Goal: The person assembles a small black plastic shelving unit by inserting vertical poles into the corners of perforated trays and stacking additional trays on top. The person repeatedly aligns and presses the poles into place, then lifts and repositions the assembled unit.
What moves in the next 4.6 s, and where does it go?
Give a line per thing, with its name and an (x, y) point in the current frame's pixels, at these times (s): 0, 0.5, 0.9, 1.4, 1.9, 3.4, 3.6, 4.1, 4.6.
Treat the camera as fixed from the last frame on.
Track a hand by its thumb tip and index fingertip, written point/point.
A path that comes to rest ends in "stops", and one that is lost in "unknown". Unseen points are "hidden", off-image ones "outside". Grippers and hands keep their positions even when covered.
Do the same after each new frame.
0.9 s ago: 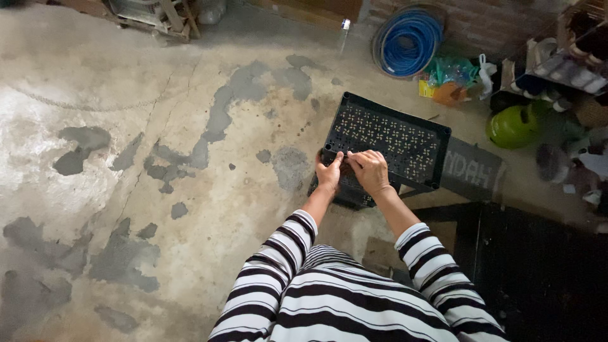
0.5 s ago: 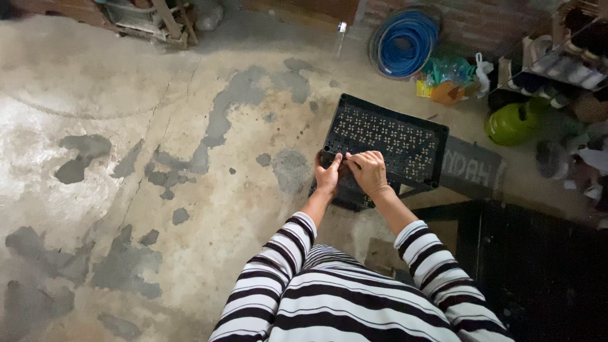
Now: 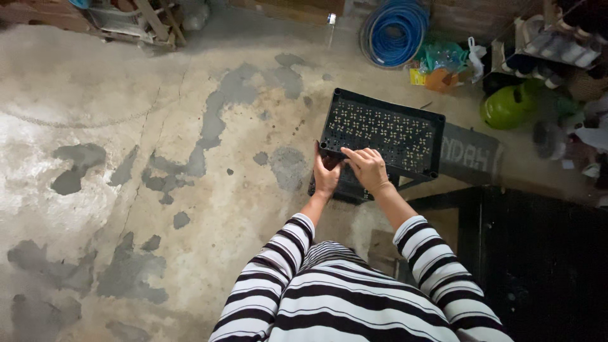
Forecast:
small black plastic clip: hidden hidden hidden hidden hidden (533, 289) (545, 282) (481, 219) (389, 179)
left hand: (342, 161)/(317, 140) (337, 166)/(315, 148) (319, 168)/(330, 163) (384, 181)/(394, 177) (494, 273)/(508, 265) (537, 295)/(537, 289) (542, 284)/(540, 279) (468, 219)/(468, 215) (375, 179)/(379, 176)
right hand: (347, 159)/(343, 147) (368, 179)/(372, 151) (378, 183)/(364, 163) (432, 205)/(421, 189) (528, 295)/(533, 287) (529, 294)/(534, 285) (542, 286)/(548, 276) (492, 228)/(495, 218) (394, 182)/(397, 175)

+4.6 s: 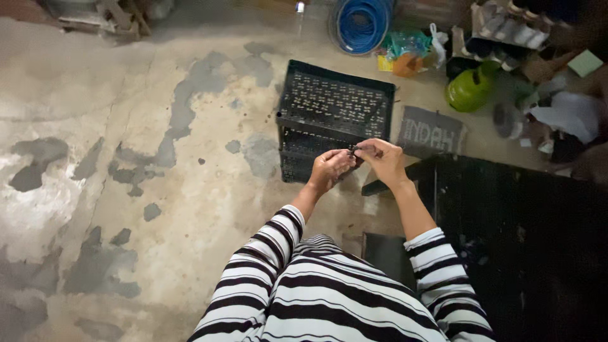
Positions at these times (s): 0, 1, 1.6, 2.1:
small black plastic clip: (352, 149) (324, 117) (321, 122) (321, 123)
left hand: (342, 154)/(346, 152) (324, 135)/(322, 131) (321, 135)/(317, 132) (324, 134)/(324, 132)
right hand: (358, 152)/(360, 145) (324, 121)/(326, 114) (323, 122)/(325, 118) (324, 124)/(325, 122)

